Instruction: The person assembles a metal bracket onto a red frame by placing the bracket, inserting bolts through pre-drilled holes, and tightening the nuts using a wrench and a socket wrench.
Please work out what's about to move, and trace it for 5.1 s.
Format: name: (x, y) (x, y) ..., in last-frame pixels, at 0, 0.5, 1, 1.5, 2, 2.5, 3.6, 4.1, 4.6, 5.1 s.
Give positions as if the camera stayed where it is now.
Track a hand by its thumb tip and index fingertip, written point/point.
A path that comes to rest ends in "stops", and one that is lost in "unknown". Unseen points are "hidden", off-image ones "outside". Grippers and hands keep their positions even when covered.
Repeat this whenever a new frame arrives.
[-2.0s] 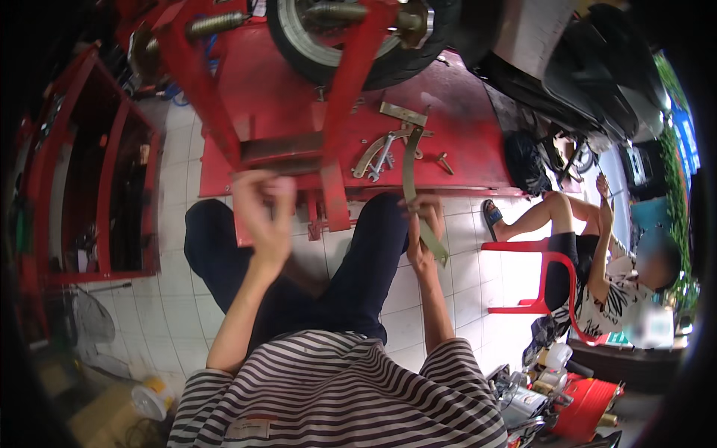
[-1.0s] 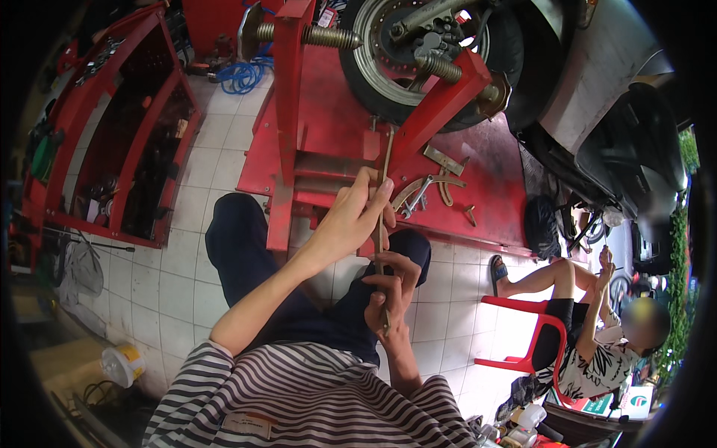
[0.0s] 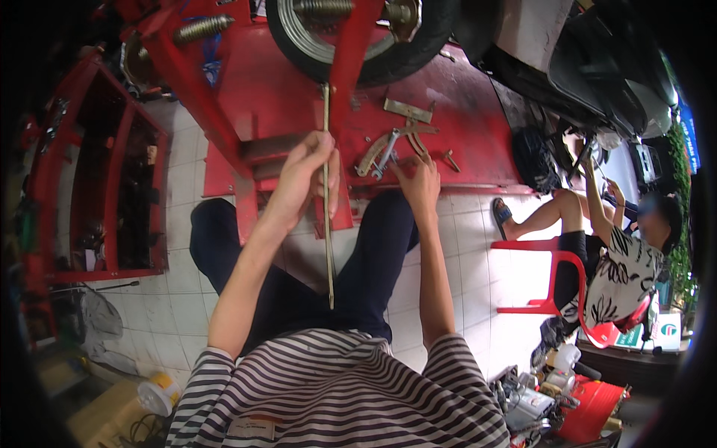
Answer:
long curved brass-colored bracket: (327, 199) (318, 196) (302, 199) (307, 205) (303, 229) (292, 231) (298, 228) (292, 235) (321, 202) (326, 201)
long silver bolt: hidden (385, 107) (361, 92) (363, 88) (356, 96) (363, 90) hidden (325, 94) (313, 93) (326, 93)
left hand: (325, 132)/(331, 152) (315, 135)/(325, 155) (291, 150)/(306, 167) (301, 155)/(312, 174) (303, 178)/(312, 196) (286, 183)/(299, 201) (294, 180)/(304, 200) (290, 184)/(303, 203) (320, 140)/(326, 160) (330, 135)/(333, 158)
right hand: (398, 165)/(410, 161) (393, 112)/(397, 115) (362, 94)/(365, 104) (367, 91)/(372, 97) (378, 94)/(385, 99) (375, 95)/(381, 98) (361, 93)/(366, 98) (367, 88)/(369, 95) (334, 110)/(355, 103) (341, 111)/(355, 103)

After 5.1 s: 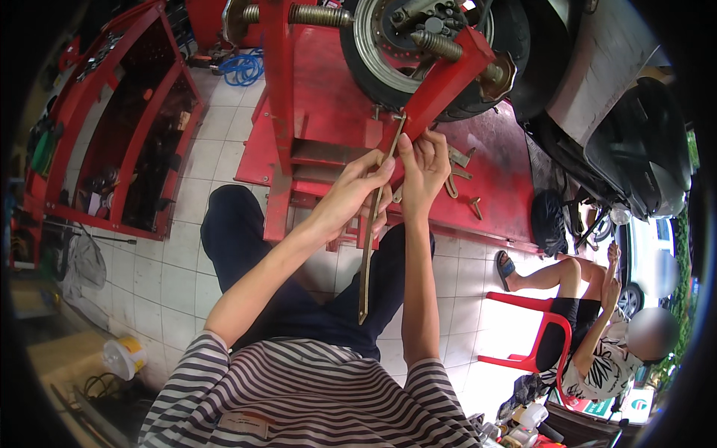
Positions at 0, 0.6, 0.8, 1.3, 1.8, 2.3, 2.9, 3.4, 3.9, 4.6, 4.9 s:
long curved brass-colored bracket: (370, 218) (378, 212) (376, 210) (371, 205) (372, 205) (378, 199) (373, 199) (375, 197) (374, 198) (374, 195) (372, 190)
small hex nut: hidden hidden (432, 194) (432, 195) hidden hidden (398, 132) (389, 134) (396, 118) (399, 115) (393, 114)
left hand: (391, 157)/(386, 179) (395, 158)/(391, 180) (392, 157)/(381, 190) (390, 154)/(379, 185) (391, 156)/(384, 185) (398, 152)/(392, 178) (393, 161)/(392, 186) (393, 161)/(407, 170) (391, 164)/(403, 170) (392, 161)/(400, 179) (391, 157)/(395, 181)
right hand: (401, 137)/(415, 133) (414, 160)/(426, 131) (457, 184)/(463, 174) (427, 201)/(433, 193) (435, 188)/(444, 185) (440, 182)/(454, 164) (403, 140)/(428, 136) (394, 140)/(405, 134) (397, 125)/(414, 118) (396, 116)/(460, 110) (397, 117)/(451, 90)

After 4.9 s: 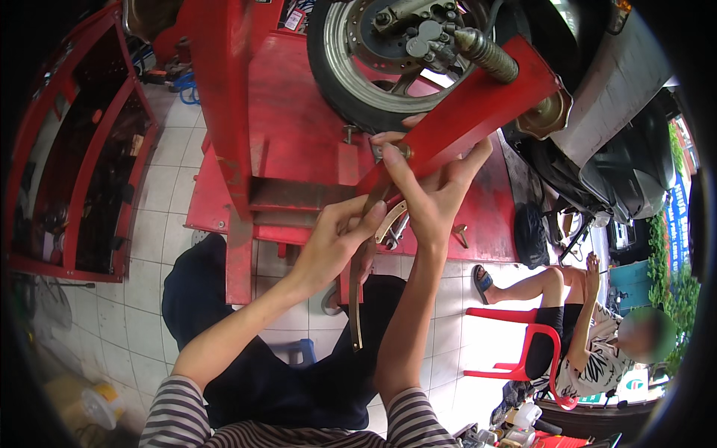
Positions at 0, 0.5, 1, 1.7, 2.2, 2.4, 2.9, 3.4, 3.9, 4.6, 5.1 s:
small hex nut: (388, 147) (385, 151) (395, 154) (396, 152) (399, 152) stops
small hex nut: hidden hidden hidden hidden hidden hidden hidden hidden (437, 230) (418, 227) (433, 209)
left hand: (383, 203)/(387, 232) (383, 205)/(385, 234) (382, 212)/(391, 226) (382, 203)/(390, 227) (381, 204)/(389, 228) (382, 204)/(389, 230) (384, 206)/(392, 229) (376, 204)/(371, 242) (374, 201)/(371, 258) stops
right hand: (391, 150)/(459, 114) (388, 151)/(430, 121) (389, 145)/(441, 125) (382, 157)/(431, 101) (387, 169)/(422, 88) (393, 173)/(412, 77) (386, 166)/(435, 97) (387, 187)/(450, 149) (452, 190)/(456, 183) (420, 232)/(426, 224) (432, 212)/(434, 209)

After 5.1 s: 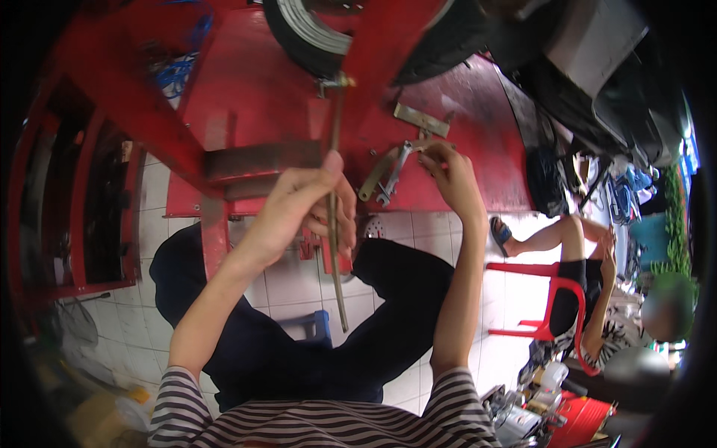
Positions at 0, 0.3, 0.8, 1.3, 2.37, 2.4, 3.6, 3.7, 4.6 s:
small hex nut: (421, 155) (404, 130) (276, 108) (265, 79) (291, 80) (289, 80) (324, 85) (331, 84) (331, 84)
left hand: (330, 154)/(346, 217) (333, 153)/(346, 218) (339, 153)/(352, 216) (340, 157)/(351, 217) (345, 163)/(350, 213) (345, 163)/(350, 212) (345, 162)/(355, 209) (345, 166)/(352, 212) (337, 155)/(348, 223)
right hand: (425, 158)/(428, 155) (421, 135)/(423, 129) (348, 122)/(342, 95) (343, 97)/(352, 77) (335, 85)/(338, 72) (334, 84)/(336, 71) (343, 115)/(347, 96) (345, 131)/(348, 111) (434, 137)/(405, 130)

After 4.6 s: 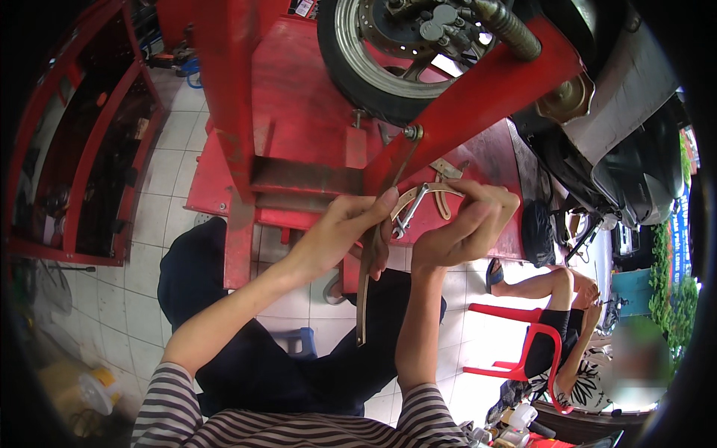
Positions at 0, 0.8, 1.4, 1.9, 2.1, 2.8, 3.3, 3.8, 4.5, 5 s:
long curved brass-colored bracket: (369, 235) (369, 233) (360, 214) stops
silver combination wrench: (411, 209) (411, 209) (411, 209) (437, 201) (466, 199) (373, 178) (380, 185) (390, 191) (371, 179) (379, 182)
left hand: (388, 188)/(382, 249) (386, 189)/(383, 238) (365, 225)/(337, 230) (371, 218)/(354, 216) (380, 229)/(367, 225) (340, 192)/(342, 243) (347, 203)/(336, 251) (364, 209)/(344, 262) (345, 179)/(352, 213) (344, 194)/(348, 225)
right hand: (475, 191)/(450, 180) (504, 191)/(483, 180) (414, 200)/(425, 206) (439, 190)/(445, 189) (470, 183)/(476, 185) (450, 171)/(456, 148) (426, 161)/(420, 139) stops

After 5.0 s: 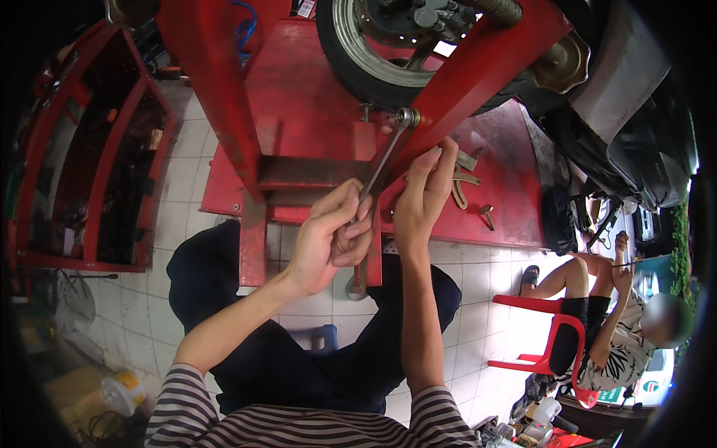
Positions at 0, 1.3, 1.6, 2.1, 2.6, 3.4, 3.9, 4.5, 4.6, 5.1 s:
small hex nut: (404, 116) (438, 130) (433, 126) (451, 135) (460, 139) (402, 113) (403, 115) (408, 116) (408, 116) hidden
silver combination wrench: (379, 170) (384, 148) (379, 124) (409, 133) (459, 147) (374, 171) (371, 167) (364, 189) (380, 194) (460, 187)
left hand: (351, 186)/(356, 217) (347, 157)/(358, 155) (321, 114)/(338, 125) (362, 138)/(392, 121) (420, 153)/(478, 146) (355, 196)/(369, 225) (343, 197)/(357, 226) (333, 201)/(343, 234) (347, 204)/(356, 231) (389, 112)/(386, 107)
right hand: (429, 145)/(425, 126) (421, 144)/(418, 119) (418, 141)/(413, 119) (417, 141)/(411, 118) (418, 140)/(412, 118) (421, 142)/(418, 118) (421, 149)/(434, 120) (398, 196)/(423, 180) (377, 195)/(386, 173) (470, 175)/(448, 177)

